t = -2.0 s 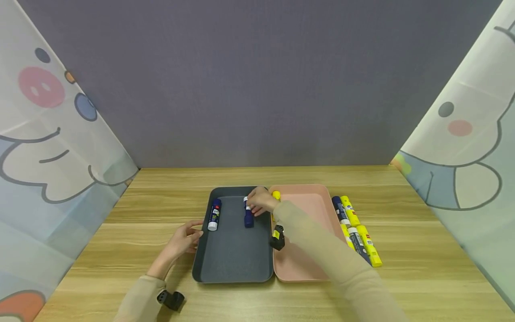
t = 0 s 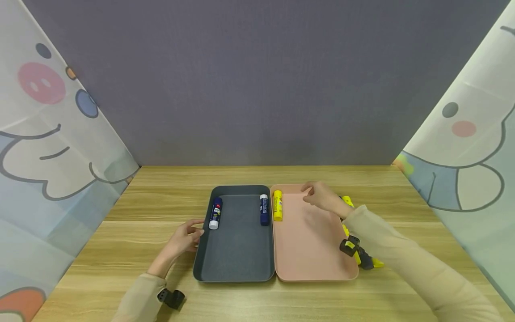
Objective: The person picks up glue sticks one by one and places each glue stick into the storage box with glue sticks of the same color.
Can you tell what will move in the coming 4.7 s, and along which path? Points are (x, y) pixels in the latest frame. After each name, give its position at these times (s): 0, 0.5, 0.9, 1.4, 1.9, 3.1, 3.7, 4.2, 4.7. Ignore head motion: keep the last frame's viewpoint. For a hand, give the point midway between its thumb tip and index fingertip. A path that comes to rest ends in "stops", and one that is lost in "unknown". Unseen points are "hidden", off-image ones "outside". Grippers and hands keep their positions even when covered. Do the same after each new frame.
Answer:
right hand: (304, 197) (325, 195) (336, 194) (347, 198) (354, 201) (353, 207) (354, 203) (353, 195) (342, 190)

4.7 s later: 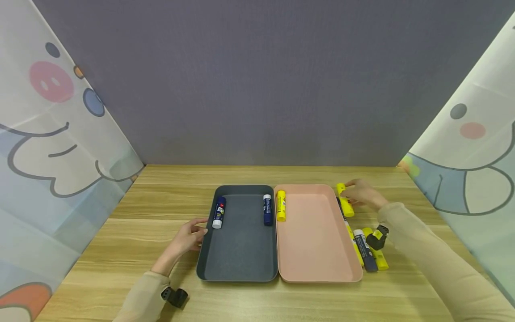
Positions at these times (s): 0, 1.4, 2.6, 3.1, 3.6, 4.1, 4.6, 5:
yellow glue stick: (344, 200) (313, 200) (304, 203) (303, 205) (291, 206) stops
right hand: (346, 192) (313, 192) (303, 199) (302, 202) (302, 198) (303, 199) (308, 201) (317, 202)

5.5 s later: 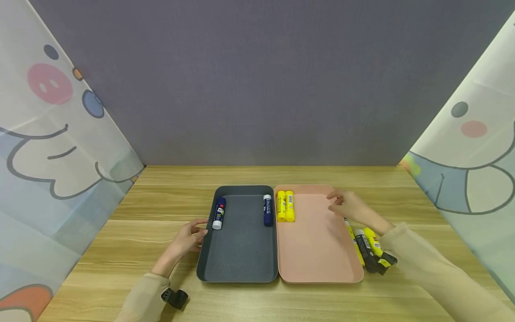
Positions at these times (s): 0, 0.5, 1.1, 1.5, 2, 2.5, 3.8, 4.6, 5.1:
yellow glue stick: (374, 244) (374, 244) (374, 244) (374, 244) (374, 244) (374, 244) (375, 249) (374, 243) (368, 230)
right hand: (330, 205) (349, 212) (367, 220) (374, 226) (378, 232) (378, 237) (378, 242) (378, 235) (372, 224)

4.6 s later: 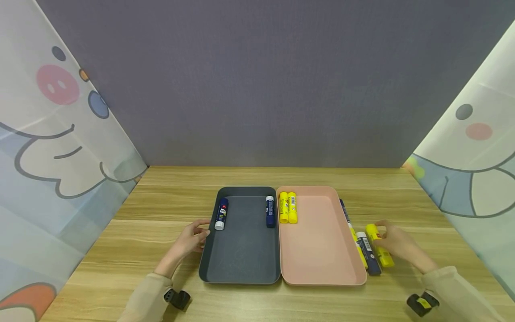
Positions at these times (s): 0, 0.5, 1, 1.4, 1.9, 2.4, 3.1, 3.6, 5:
yellow glue stick: (380, 245) (373, 234) (364, 225) (355, 218) (342, 210) (333, 205) (321, 204) (314, 205) (303, 207)
right hand: (381, 237) (375, 226) (366, 217) (356, 210) (342, 202) (333, 197) (321, 195) (314, 198) (312, 199)

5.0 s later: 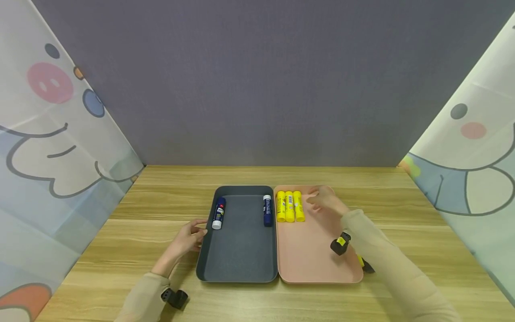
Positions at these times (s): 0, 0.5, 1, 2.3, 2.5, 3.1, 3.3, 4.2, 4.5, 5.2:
blue glue stick with white end: (369, 267) (369, 267) (369, 267) (369, 267) (369, 267) (369, 267) (366, 244) (367, 243) (368, 237) (364, 217)
right hand: (310, 198) (312, 200) (327, 204) (367, 231) (368, 234) (370, 242) (370, 243) (369, 245) (371, 238) (362, 220)

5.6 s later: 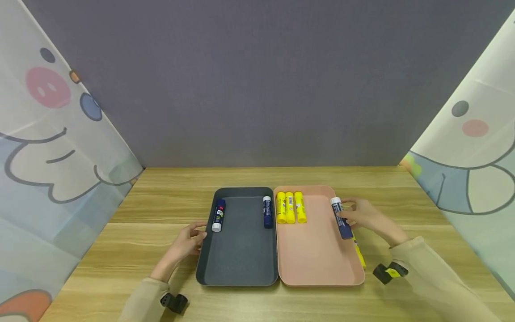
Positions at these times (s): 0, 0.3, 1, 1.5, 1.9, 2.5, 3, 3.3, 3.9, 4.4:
blue glue stick with white end: (341, 218) (325, 209) (292, 202) (277, 198) (264, 200) (256, 205) (255, 208) (254, 209) (227, 213) (227, 213)
right hand: (343, 211) (325, 201) (290, 195) (275, 192) (262, 199) (253, 204) (252, 205) (251, 207) (249, 206) (257, 201)

